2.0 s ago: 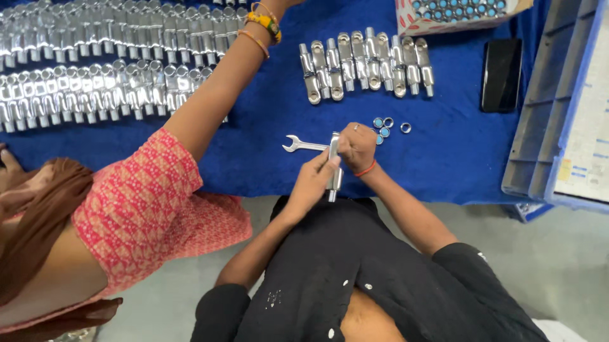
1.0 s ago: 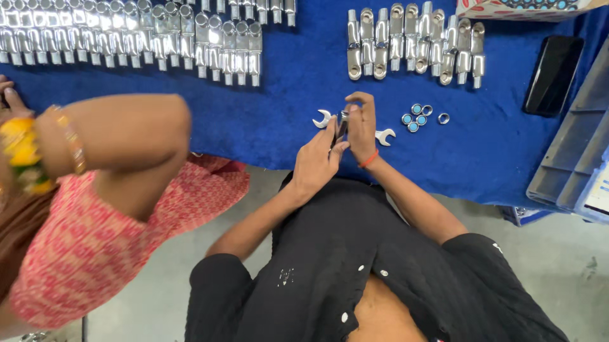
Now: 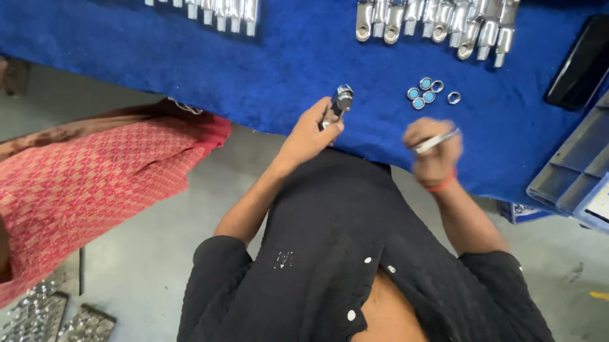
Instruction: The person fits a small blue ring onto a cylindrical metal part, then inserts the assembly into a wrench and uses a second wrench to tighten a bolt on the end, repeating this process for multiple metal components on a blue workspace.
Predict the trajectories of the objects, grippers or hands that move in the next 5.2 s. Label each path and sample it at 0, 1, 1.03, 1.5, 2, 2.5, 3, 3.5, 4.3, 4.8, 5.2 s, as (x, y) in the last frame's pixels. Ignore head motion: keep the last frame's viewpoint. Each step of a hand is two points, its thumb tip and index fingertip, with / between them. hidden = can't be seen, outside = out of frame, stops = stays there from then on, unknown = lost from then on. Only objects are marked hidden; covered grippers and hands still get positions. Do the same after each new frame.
double open-ended steel wrench: (436, 142) (411, 107) (396, 110) (379, 145) (467, 114) (421, 123) (371, 149) (382, 133) (383, 129) (361, 114) (372, 111)
chrome tap spout: (334, 108) (352, 111) (355, 109) (359, 98) (374, 116) (367, 121) (346, 123) (317, 137) (353, 118) (316, 111) (320, 113)
small chrome ring with blue insert: (345, 102) (371, 110) (373, 107) (381, 114) (391, 121) (383, 118) (349, 119) hidden hidden (326, 108) hidden
left hand: (342, 125)/(342, 117) (360, 135)/(344, 114) (365, 134)/(348, 113) (381, 120)/(366, 87) (381, 141)/(369, 115) (381, 131)/(363, 120) (329, 125)/(348, 110) (340, 151)/(319, 134) (356, 133)/(357, 113) (332, 121)/(322, 106) (331, 122)/(315, 112)
right hand: (420, 144)/(411, 140) (384, 114)/(395, 114) (384, 115)/(387, 117) (383, 125)/(371, 140) (421, 129)/(445, 125) (402, 122)/(403, 126) (371, 131)/(367, 139) (358, 137)/(365, 133) (382, 125)/(378, 121) (346, 113)/(349, 117) (352, 117)/(357, 118)

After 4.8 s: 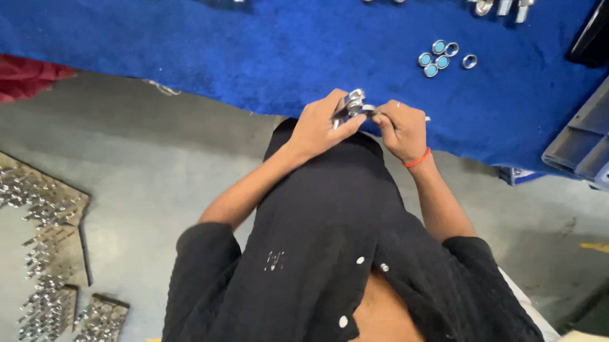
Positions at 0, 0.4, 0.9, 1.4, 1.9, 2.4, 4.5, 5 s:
double open-ended steel wrench: (393, 114) (402, 112) (409, 106) (405, 107) (356, 133) (359, 137) stops
chrome tap spout: (344, 109) (347, 112) (343, 108) (337, 110) (273, 137) (372, 46) hidden hidden
chrome tap spout: (524, 9) (524, 9) (524, 9) (524, 9) (524, 9) (524, 9) (480, 221) (495, 253)
left hand: (362, 120)/(350, 104) (360, 121)/(342, 110) (349, 124)/(335, 110) (346, 128)/(329, 109) (286, 129)/(284, 123) (289, 161)/(292, 134) (372, 157)/(370, 158) (397, 170)/(401, 155)
right hand: (375, 113)/(376, 117) (380, 117)/(384, 118) (371, 116)/(396, 115) (370, 115)/(391, 116) (339, 130)/(355, 111) (365, 61)/(383, 44) outside (404, 192)/(414, 168)

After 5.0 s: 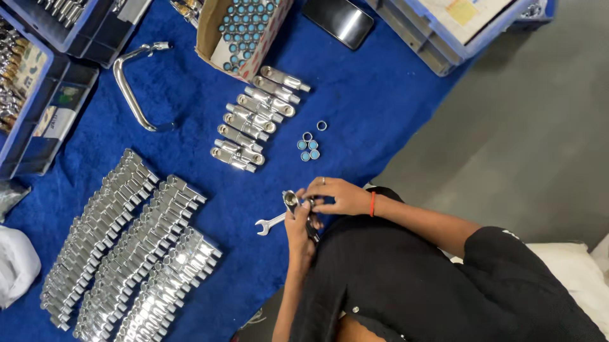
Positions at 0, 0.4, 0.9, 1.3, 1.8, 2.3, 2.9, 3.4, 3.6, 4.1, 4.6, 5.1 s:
double open-ended steel wrench: (284, 218) (284, 218) (284, 218) (284, 218) (284, 218) (284, 218) (284, 218) (284, 218) (277, 180) (258, 166) (277, 187) (260, 180)
chrome tap spout: (302, 216) (277, 225) (273, 232) (274, 209) (300, 216) (344, 199) (331, 195) (289, 186) (271, 204) (254, 219) (250, 212) (246, 205)
small chrome ring with blue insert: (307, 200) (270, 206) (260, 218) (271, 204) hidden hidden hidden hidden hidden hidden (245, 205) (243, 200)
left hand: (307, 203)/(304, 193) (260, 223)/(277, 208) (255, 238)/(256, 217) (271, 230)/(249, 216) (289, 213)/(296, 195) (337, 186)/(351, 181) (328, 182)/(332, 170) (289, 177)/(285, 170) (258, 199)/(267, 189) (245, 213)/(254, 206) (247, 221)/(248, 205) (245, 206)/(241, 199)
right hand: (317, 210)/(304, 196) (277, 212)/(267, 198) (264, 222)/(258, 212) (265, 192)/(271, 206) (297, 183)/(293, 181) (347, 180)/(349, 168) (335, 171)/(341, 168) (291, 179)/(290, 179) (287, 175)/(285, 166) (278, 167)/(277, 166) (284, 188)/(289, 185) (264, 183)/(267, 183)

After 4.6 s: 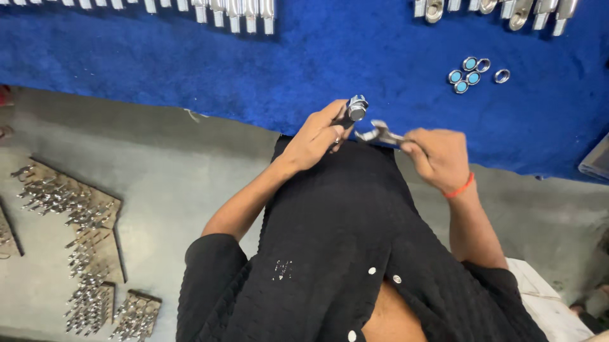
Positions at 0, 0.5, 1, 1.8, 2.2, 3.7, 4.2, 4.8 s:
double open-ended steel wrench: (407, 143) (400, 111) (432, 128) (466, 107) (379, 121) (435, 174) stops
chrome tap spout: (346, 120) (350, 109) (364, 105) (385, 109) (373, 102) hidden hidden hidden
chrome tap spout: (565, 11) (565, 11) (565, 11) (565, 11) (565, 11) (565, 11) (590, 28) (359, 169)
small chrome ring with blue insert: (357, 112) (362, 106) (377, 102) (399, 116) hidden hidden hidden hidden
left hand: (341, 129)/(357, 115) (361, 117)/(358, 100) (386, 128)/(370, 95) (391, 127)/(382, 104) (383, 113)/(378, 77) (330, 198)/(340, 181) (416, 196)/(426, 178) (380, 166)/(380, 165)
right hand: (402, 144)/(407, 145) (394, 115)/(390, 114) (426, 131)/(418, 123) (430, 115)/(448, 116) (386, 118)/(364, 122) outside outside outside

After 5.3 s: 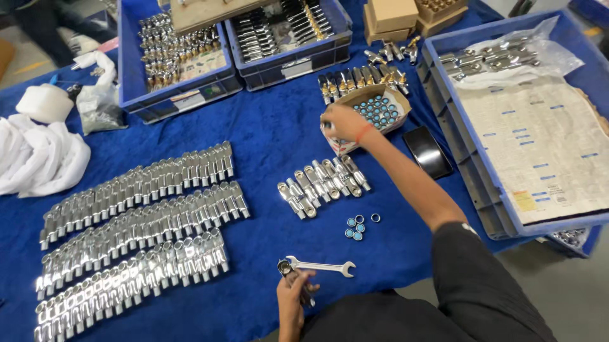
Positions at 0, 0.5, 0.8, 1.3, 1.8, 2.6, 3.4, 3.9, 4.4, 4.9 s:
chrome tap spout: (296, 282) (304, 267) (301, 265) (290, 249) (310, 264) (352, 294) (348, 288) (344, 292) (308, 260) (297, 236)
small chrome ring with blue insert: (327, 124) (317, 256) (309, 245) (293, 227) (317, 251) hidden hidden hidden hidden (302, 216)
left hand: (303, 272)/(306, 270) (318, 256)/(320, 257) (293, 252)/(312, 259) (289, 242)/(296, 226) (316, 274)/(314, 262) (349, 283)/(352, 274) (347, 275)/(349, 265) (341, 277)/(342, 267) (306, 250)/(308, 236) (299, 231)/(299, 214)
right hand: (325, 137)/(322, 128) (321, 263)/(315, 247) (318, 245)/(314, 232) (296, 233)/(296, 222) (324, 244)/(319, 242) (350, 278)/(344, 266) (345, 270)/(341, 261) (339, 268)/(337, 259) (310, 241)/(306, 230) (304, 222)/(304, 209)

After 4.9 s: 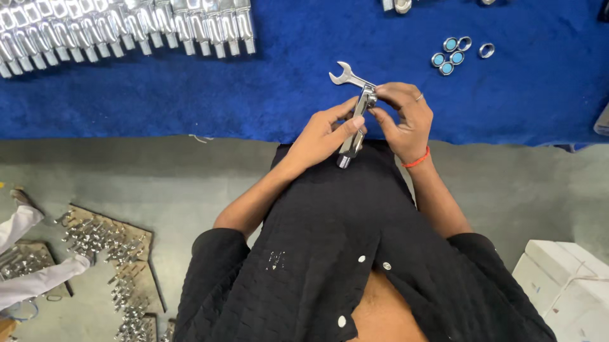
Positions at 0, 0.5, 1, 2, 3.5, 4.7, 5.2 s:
double open-ended steel wrench: (371, 88) (371, 88) (371, 88) hidden hidden (309, 80) (298, 89)
chrome tap spout: (356, 127) (352, 128) (381, 110) (392, 160) (349, 104) (284, 89) (291, 70)
small chrome ring with blue insert: (372, 100) (366, 100) hidden hidden hidden (293, 73) (297, 62)
left hand: (359, 121)/(367, 94) (354, 122)/(360, 94) (370, 126)/(377, 95) (395, 172)/(392, 157) (341, 129)/(347, 101) (288, 98)/(293, 89) (295, 74)/(297, 73)
right hand: (370, 109)/(379, 92) (365, 106)/(371, 94) (397, 88)/(384, 101) (402, 134)/(394, 153) (362, 105)/(365, 87) (333, 91)/(340, 101) (315, 91)/(315, 107)

